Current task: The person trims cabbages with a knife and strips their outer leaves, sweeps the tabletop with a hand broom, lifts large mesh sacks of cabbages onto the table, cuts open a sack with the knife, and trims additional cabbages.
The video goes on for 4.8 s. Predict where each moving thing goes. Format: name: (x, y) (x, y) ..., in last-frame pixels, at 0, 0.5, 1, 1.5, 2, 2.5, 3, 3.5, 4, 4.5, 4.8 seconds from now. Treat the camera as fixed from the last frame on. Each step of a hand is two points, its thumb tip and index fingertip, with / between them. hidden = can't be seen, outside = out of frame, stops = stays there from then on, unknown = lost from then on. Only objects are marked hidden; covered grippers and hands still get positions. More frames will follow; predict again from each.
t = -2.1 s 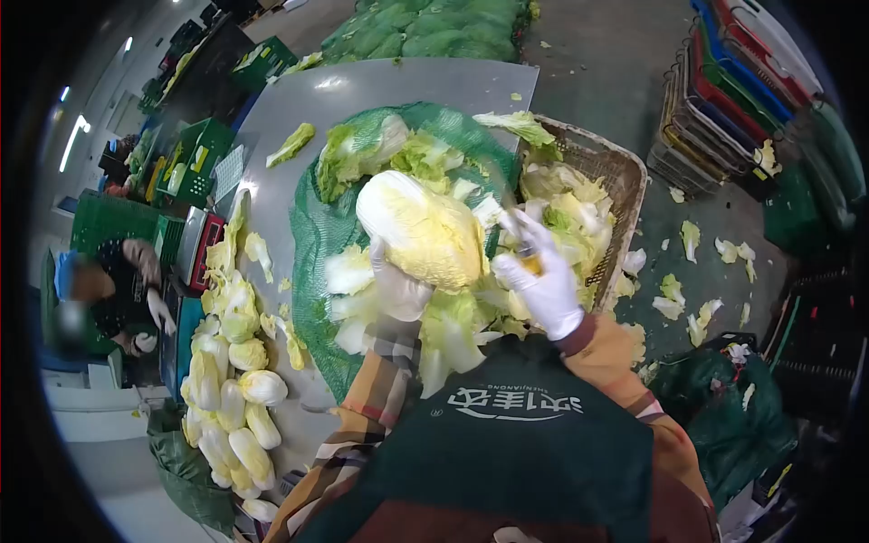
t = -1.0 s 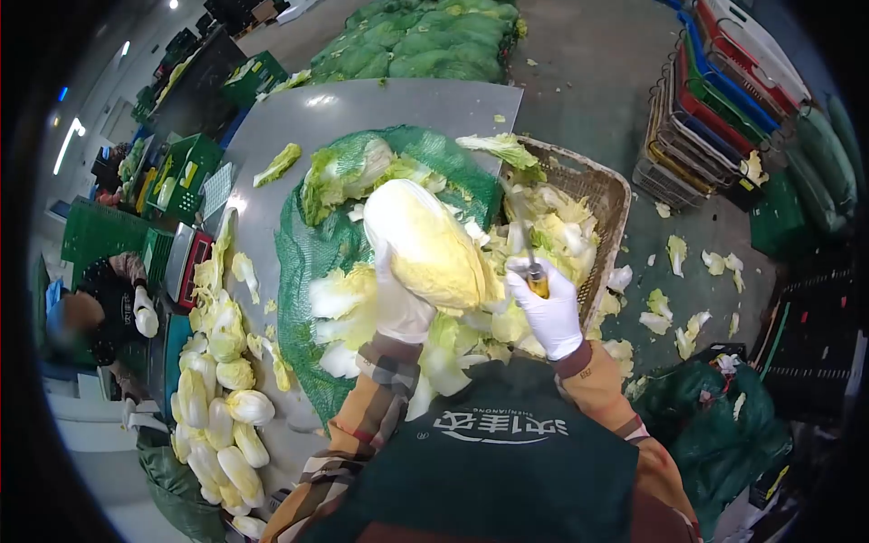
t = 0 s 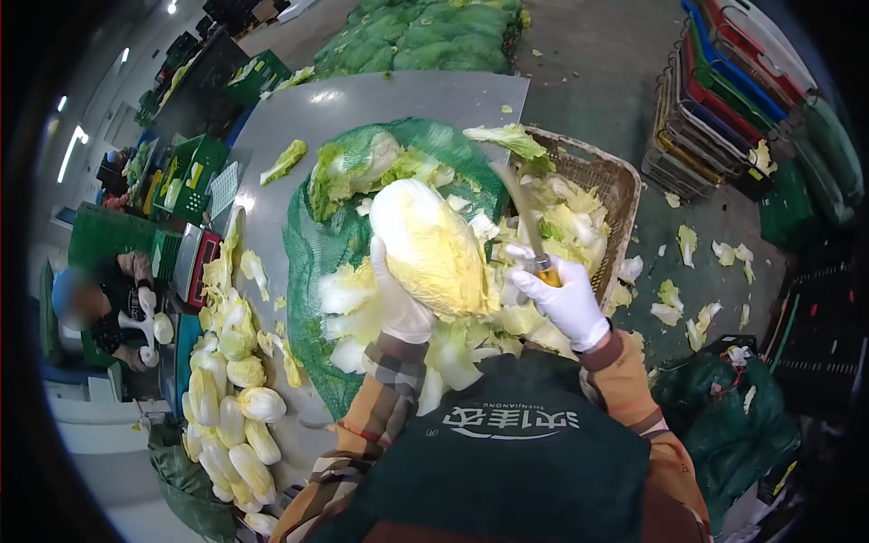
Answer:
pale napa cabbage: (428, 248) (395, 258) (385, 316) (395, 321) (452, 335) (460, 305) (435, 291) (409, 277) (472, 335) (490, 359) (471, 334)
yellow-handled curved knife: (531, 235) (498, 245) (580, 210) (536, 204) (534, 235) (531, 269) (502, 301) (502, 325) (512, 274) (557, 229) (492, 309)
left hand: (373, 239)/(416, 214) (336, 265)/(383, 221) (365, 280)/(422, 256) (413, 276)/(477, 285) (414, 269)/(487, 278) (399, 275)/(454, 256) unknown
right hand: (514, 280)/(512, 262) (483, 304)/(484, 280) (568, 270)/(554, 246) (527, 271)/(519, 265) (526, 270)/(537, 259) (526, 319)/(521, 307) (511, 344)/(510, 332) (511, 371)/(510, 365) (502, 323)/(515, 264) (543, 271)/(549, 265) (494, 339)/(502, 312)

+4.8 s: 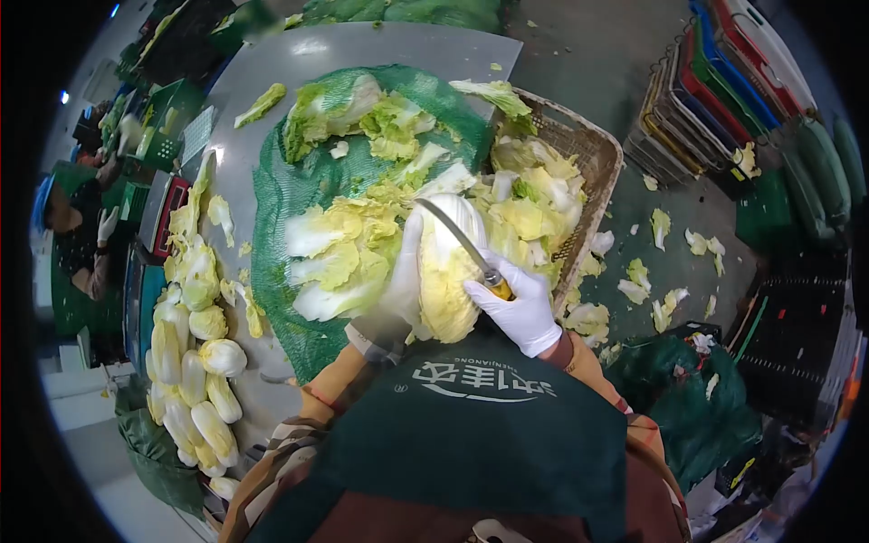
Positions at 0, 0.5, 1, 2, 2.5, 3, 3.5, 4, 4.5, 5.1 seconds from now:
pale napa cabbage: (449, 267) (305, 257) (179, 360) hidden hidden (175, 329) stops
yellow-handled curved knife: (470, 250) (552, 206) (490, 218) (552, 228) (545, 215) (517, 214) (532, 209) (452, 204) (433, 209) (509, 240)
leafy napa cabbage: (330, 111) (330, 111) (330, 111) (341, 86) (379, 169) (402, 151) (389, 143) (399, 233) (403, 231) (420, 234)
left hand: (412, 213)/(465, 212) (251, 250)/(281, 222) (162, 332)/(181, 325) (355, 105)/(357, 57) (327, 134)/(329, 130) (410, 162)/(388, 116) (402, 171)/(372, 113) (327, 238)/(319, 235) (398, 247)/(398, 220) (434, 258)/(386, 209)
right hand: (470, 282)/(479, 253) (534, 243)/(536, 247) (485, 258)/(486, 256) (536, 253)/(538, 253) (530, 244)/(531, 242) (506, 247)/(509, 241) (519, 245)/(519, 239) (445, 232)/(449, 224) (422, 222)/(437, 196) (498, 241)/(503, 229)

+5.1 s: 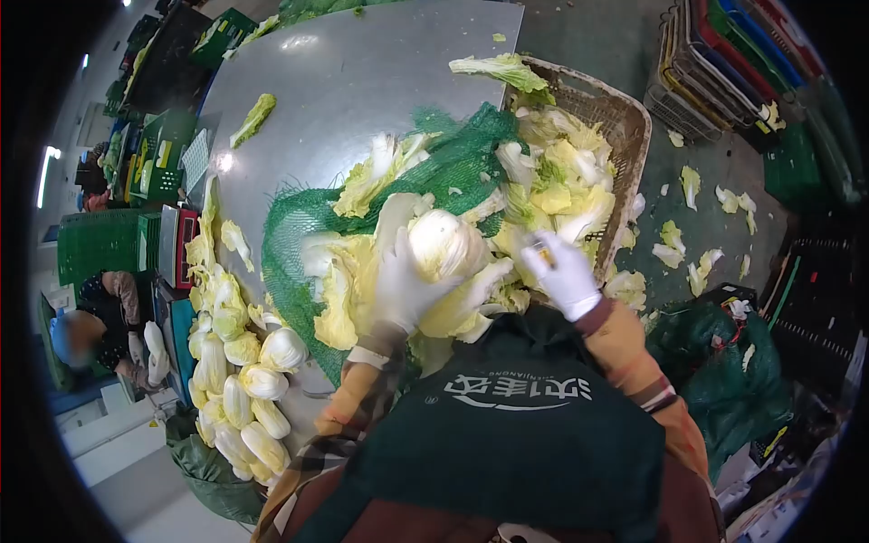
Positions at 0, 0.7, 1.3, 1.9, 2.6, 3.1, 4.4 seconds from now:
yellow-handled curved knife: (540, 250) (483, 236) (454, 196) (443, 206) (423, 229) (489, 193) (412, 200)
leafy napa cabbage: (443, 247) (437, 243) (426, 263) (389, 297) (402, 265) (422, 259) (416, 260)
left hand: (461, 278)/(402, 229) (457, 270)/(394, 224) (451, 296)/(370, 259) (358, 296)/(359, 276) (363, 255)/(364, 236) (401, 248)/(403, 229) (383, 269)/(355, 254)
right hand: (528, 253)/(533, 236) (488, 249)/(493, 243) (459, 241)/(455, 222) (441, 242)/(452, 214) (410, 283)/(438, 225) (491, 241)/(492, 221) (413, 238)/(426, 219)

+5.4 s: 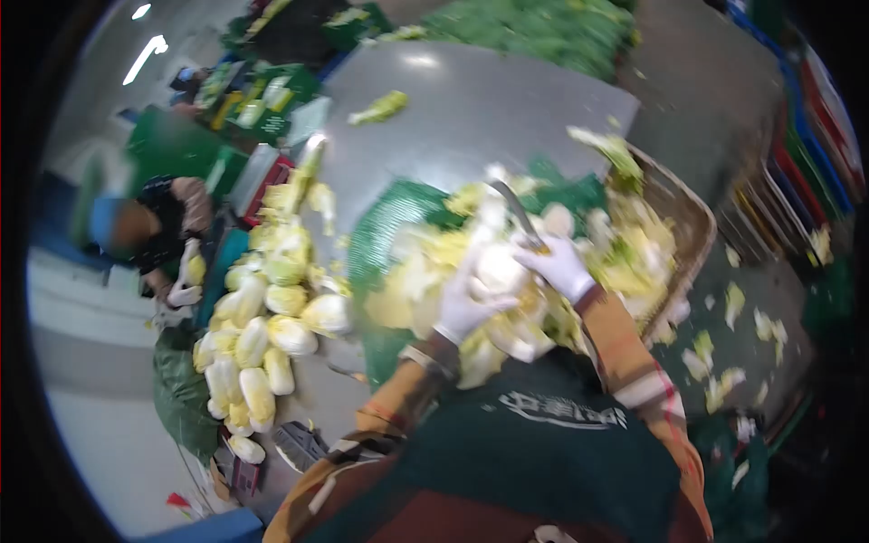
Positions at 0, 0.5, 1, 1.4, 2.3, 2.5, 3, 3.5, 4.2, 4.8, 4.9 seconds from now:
yellow-handled curved knife: (520, 217) (513, 205) (517, 205) (501, 216) (494, 232) (580, 220) (601, 202) (698, 200) (680, 184) (691, 188) (631, 203)
leafy napa cabbage: (500, 270) (495, 264) (495, 261) (478, 267) (426, 262) (408, 249) (437, 253) (463, 246) (484, 239) (494, 235) (477, 223)
left hand: (514, 302)/(481, 247) (516, 369)/(520, 336) (532, 315)/(518, 310) (495, 286)/(457, 257) (432, 266)/(394, 242) (378, 258)/(362, 240) (371, 248)/(407, 229) (414, 251)/(446, 236) (426, 239)/(456, 222) (429, 228)/(470, 213) (450, 240)/(499, 233)
right hand: (516, 255)/(518, 245) (509, 237)/(510, 234) (510, 229)/(511, 230) (490, 249)/(496, 246) (488, 274)/(509, 241) (567, 249)/(582, 242) (586, 224)/(594, 217) (674, 206)/(667, 212) (643, 212)/(665, 187) (660, 221)/(658, 206) (606, 239)/(607, 215)

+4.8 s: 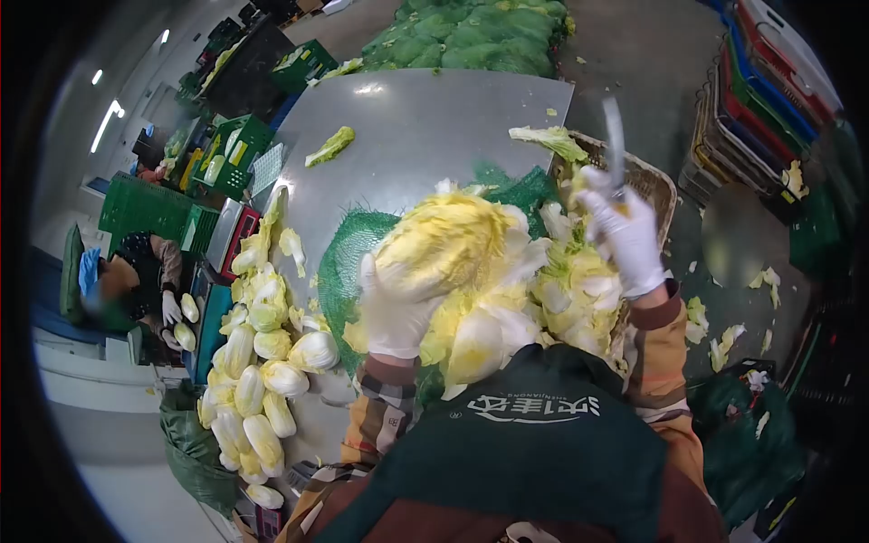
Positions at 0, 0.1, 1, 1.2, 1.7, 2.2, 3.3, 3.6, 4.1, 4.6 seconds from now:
yellow-handled curved knife: (615, 156) (558, 187) (480, 329) (489, 325) (572, 255) (355, 256) hidden hidden hidden (722, 432)
leafy napa cabbage: (437, 247) (423, 239) (266, 317) (221, 360) (211, 345) stops
green mesh sack: (401, 278) (401, 278) (401, 278) (401, 278) (401, 278) (402, 282) (709, 167) (616, 49) (822, 413) hidden
left hand: (369, 252)/(407, 231) (396, 260)/(440, 244) (242, 346)/(252, 332) (211, 352)/(222, 337) (333, 339)/(308, 329) (437, 408)/(396, 388) (545, 120)/(549, 110) (654, 28)/outside (681, 281)/(693, 241) (553, 336)/(546, 315)
right hand: (588, 197)/(587, 183) (538, 227)/(538, 204) (498, 343)/(488, 325) (506, 336)/(495, 316) (585, 270)/(589, 269) (356, 274)/(349, 236) (771, 139)/(759, 128) (713, 140)/(709, 130) unknown

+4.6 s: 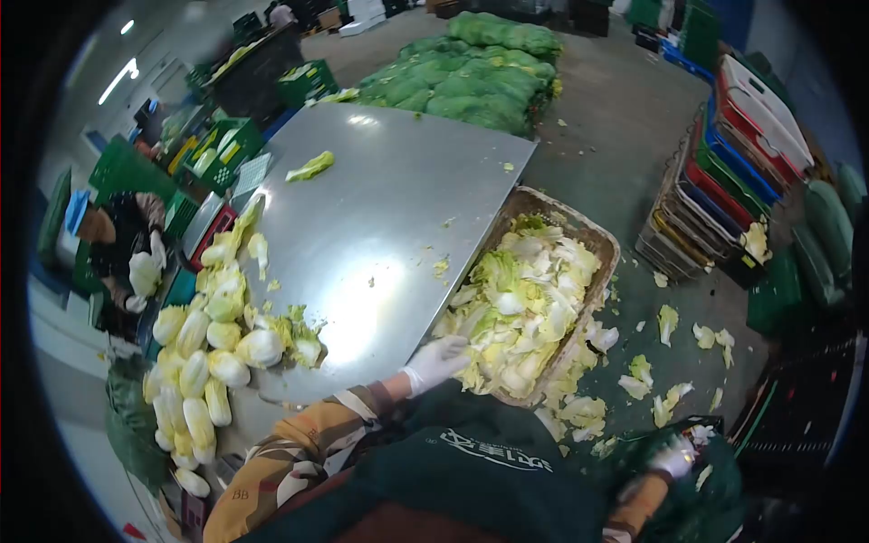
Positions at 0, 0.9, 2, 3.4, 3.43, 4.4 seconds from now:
yellow-handled curved knife: (649, 475) (292, 445) (285, 445) stops
gray hand broom: (244, 485) (244, 485) (239, 480) (263, 351) (264, 348) (278, 198)
plump trimmed napa cabbage: (259, 349) (259, 349) (259, 349) (208, 376) (207, 379) (239, 332)
left hand: (468, 360)/(466, 342) (312, 449)/(304, 454) (256, 489)/(239, 492) (202, 365)/(182, 370) (202, 369)/(181, 374) (231, 322)/(212, 324)
right hand: (679, 428)/(678, 423) (493, 465)/(493, 454) (423, 392)/(427, 381) (265, 346)/(272, 337) (268, 340)/(276, 332) (279, 193)/(289, 190)

